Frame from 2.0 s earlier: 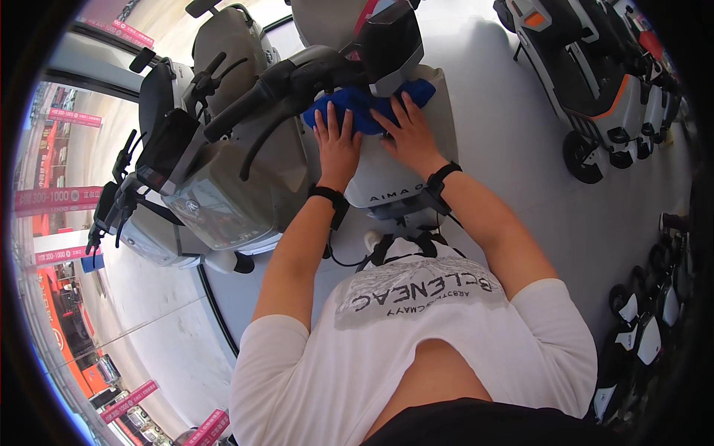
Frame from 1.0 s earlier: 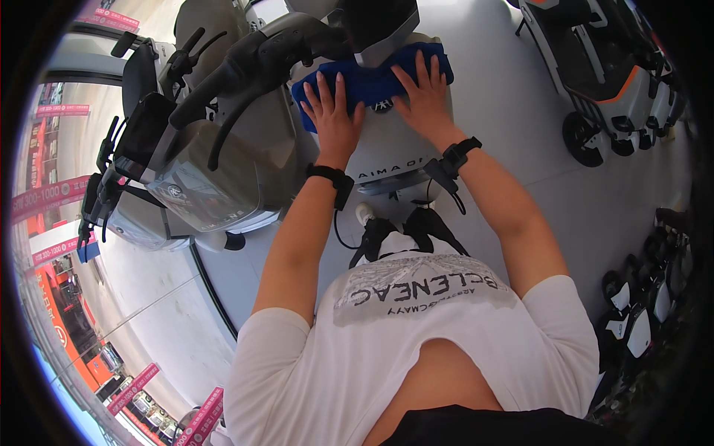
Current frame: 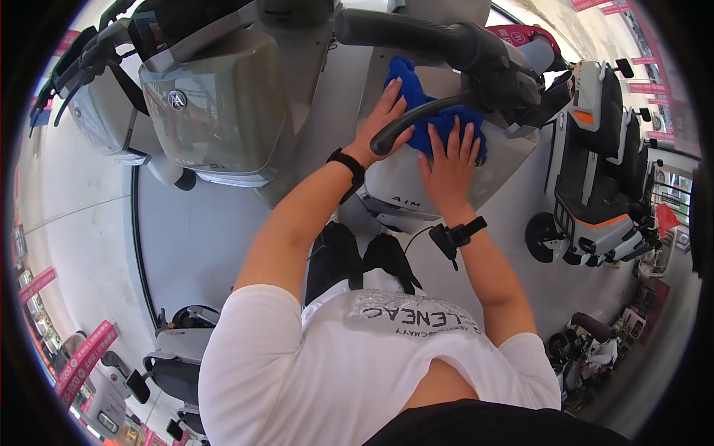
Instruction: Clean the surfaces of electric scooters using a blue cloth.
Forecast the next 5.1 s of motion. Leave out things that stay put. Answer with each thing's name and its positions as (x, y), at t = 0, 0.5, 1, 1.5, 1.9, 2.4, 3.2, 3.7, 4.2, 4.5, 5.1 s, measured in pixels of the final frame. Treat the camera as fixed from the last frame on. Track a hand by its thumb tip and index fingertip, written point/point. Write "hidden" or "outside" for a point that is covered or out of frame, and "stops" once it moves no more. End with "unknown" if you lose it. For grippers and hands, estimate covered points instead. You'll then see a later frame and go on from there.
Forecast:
blue cleaning cloth: (433, 117) (411, 142) (401, 147) (402, 149) (396, 197) (432, 163) (494, 136) (457, 173) (443, 190) (479, 151) (429, 199)
left hand: (412, 126)/(410, 102) (388, 151)/(381, 124) (388, 155)/(380, 131) (371, 155)/(367, 137) (385, 207)/(364, 191) (421, 174)/(405, 151) (492, 179)/(508, 152) (450, 203)/(468, 187) (423, 212)/(443, 198) (477, 187)/(499, 171) (417, 215)/(434, 213)
right hand: (421, 157)/(426, 129) (402, 181)/(408, 154) (403, 183)/(404, 158) (389, 179)/(384, 156) (414, 220)/(401, 208) (447, 189)/(451, 171) (510, 144)/(523, 125) (471, 190)/(479, 174) (457, 205)/(461, 189) (483, 165)/(480, 152) (440, 210)/(435, 201)

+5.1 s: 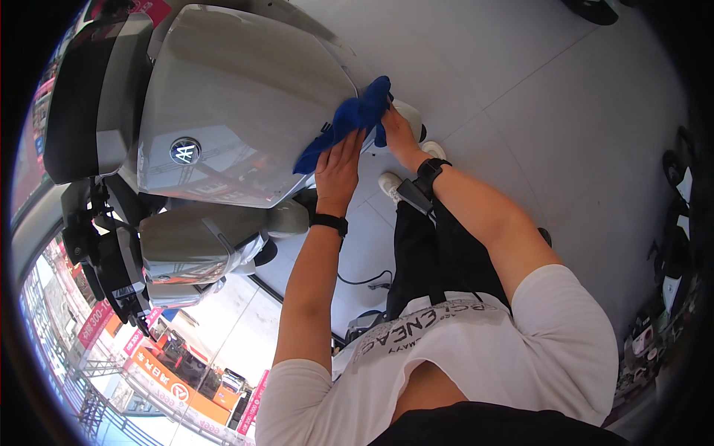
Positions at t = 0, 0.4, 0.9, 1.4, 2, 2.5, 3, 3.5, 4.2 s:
blue cleaning cloth: (348, 120) (346, 136) (332, 147) (347, 138) (283, 164) (302, 163) (264, 156) (316, 153) (323, 140)
left hand: (347, 155)/(360, 130) (333, 174)/(341, 153) (323, 180)/(320, 169) (341, 161)/(342, 153) (289, 176)/(266, 178) (302, 169)/(272, 164) (260, 164)/(249, 143) (304, 159)/(300, 143) (328, 158)/(320, 155)
right hand: (381, 109)/(379, 99) (364, 134)/(375, 109) (343, 159)/(344, 139) (367, 138)/(361, 124) (309, 166)/(287, 166) (330, 172)/(309, 171) (288, 186)/(266, 196) (340, 171)/(321, 175) (362, 121)/(351, 111)

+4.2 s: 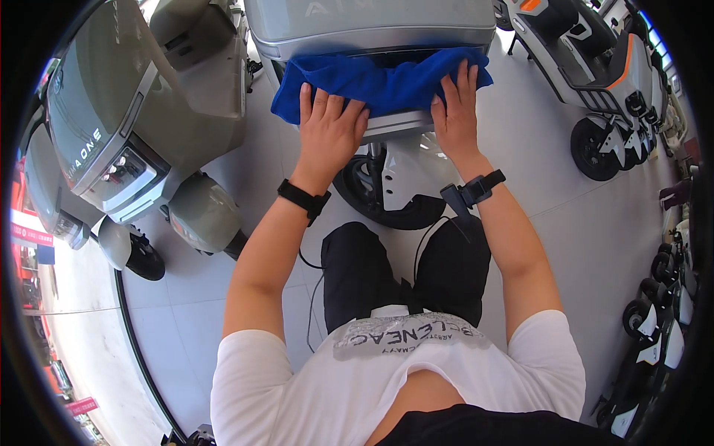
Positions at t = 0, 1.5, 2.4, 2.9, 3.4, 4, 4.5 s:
blue cleaning cloth: (379, 84) (429, 162) (421, 142) (428, 149) (415, 161) (404, 159) (404, 172)
left hand: (363, 112)/(360, 99) (400, 184)/(416, 174) (400, 162)/(397, 143) (402, 158)/(400, 140) (394, 192)/(391, 173) (406, 202)/(375, 181) (426, 216)/(384, 195)
right hand: (434, 98)/(435, 74) (457, 178)/(455, 163) (417, 148)/(420, 139) (412, 153)/(421, 146) (414, 181)/(420, 164) (394, 173)/(397, 147) (399, 194)/(396, 170)

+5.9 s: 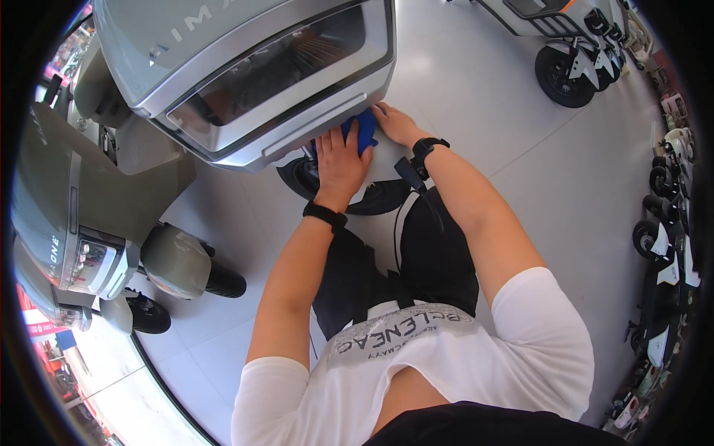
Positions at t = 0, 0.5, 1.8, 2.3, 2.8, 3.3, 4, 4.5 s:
blue cleaning cloth: (355, 132) (366, 123) (364, 146) (367, 123) (346, 109) (349, 108) (375, 122) (369, 123)
left hand: (368, 148)/(355, 121) (357, 155)/(357, 127) (356, 180)/(349, 151) (350, 141)/(334, 124) (339, 121)/(320, 116) (341, 119)/(320, 117) (357, 144)/(349, 126) (357, 144)/(348, 126)
right hand: (369, 113)/(368, 102) (384, 125)/(382, 121) (365, 179)/(376, 155) (358, 135)/(369, 120) (342, 113)/(348, 106) (345, 109)/(353, 116) (369, 144)/(383, 123) (362, 140)/(377, 121)

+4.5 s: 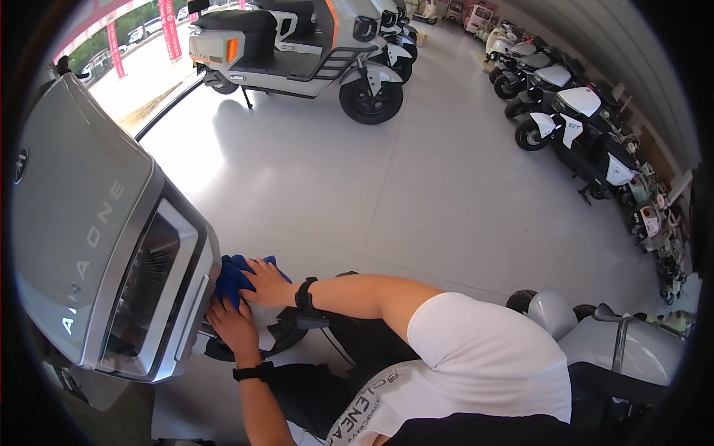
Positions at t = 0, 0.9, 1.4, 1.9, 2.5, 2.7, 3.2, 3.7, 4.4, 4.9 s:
blue cleaning cloth: (236, 278) (256, 294) (269, 327) (197, 355) (212, 350) (217, 348) (239, 353) (236, 303) (232, 290) (225, 285)
left hand: (239, 301)/(223, 291) (267, 326)/(256, 308) (265, 351)/(265, 337) (201, 358)/(185, 350) (196, 335)/(195, 328) (193, 321)/(200, 313) (241, 364)/(229, 355) (240, 324)/(226, 310) (236, 299)/(218, 285) (229, 305)/(215, 307)
right hand: (242, 294)/(243, 270) (279, 308)/(273, 275) (302, 330)/(284, 313) (222, 358)/(202, 354) (193, 339)/(187, 329) (199, 333)/(196, 319) (254, 350)/(238, 353) (250, 303)/(235, 281) (234, 278)/(227, 261) (223, 281)/(216, 280)

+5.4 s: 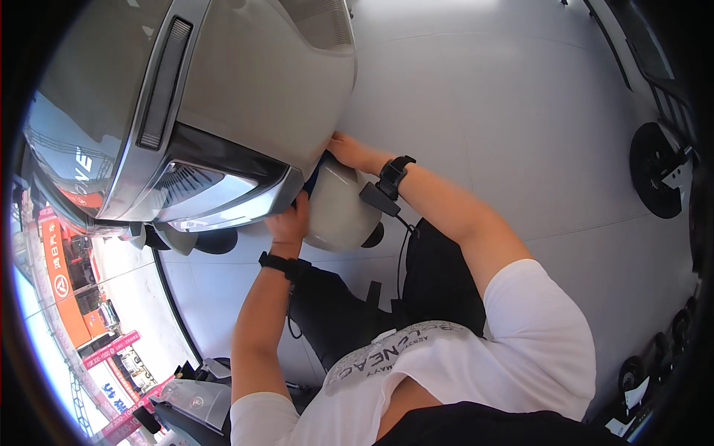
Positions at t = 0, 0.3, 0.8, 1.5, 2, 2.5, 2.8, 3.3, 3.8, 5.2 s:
blue cleaning cloth: (315, 173) (316, 179) (336, 172) (332, 173) (257, 225) (214, 219) (253, 208) (157, 170) (243, 185) (155, 157)
left hand: (301, 188)/(289, 176) (302, 186)/(297, 176) (301, 189)/(302, 172) (298, 190)/(295, 178) (235, 244)/(236, 240) (214, 225)/(200, 217) (235, 228)/(228, 218) (176, 189)/(156, 183) (221, 207)/(217, 197) (171, 189)/(150, 171)
right hand: (315, 138)/(307, 135) (314, 128)/(312, 122) (346, 188)/(365, 163) (334, 196)/(347, 159) (308, 227)/(286, 219) (234, 240)/(211, 230) (283, 230)/(255, 223) (178, 190)/(125, 207) (268, 206)/(230, 203) (194, 159)/(145, 169)

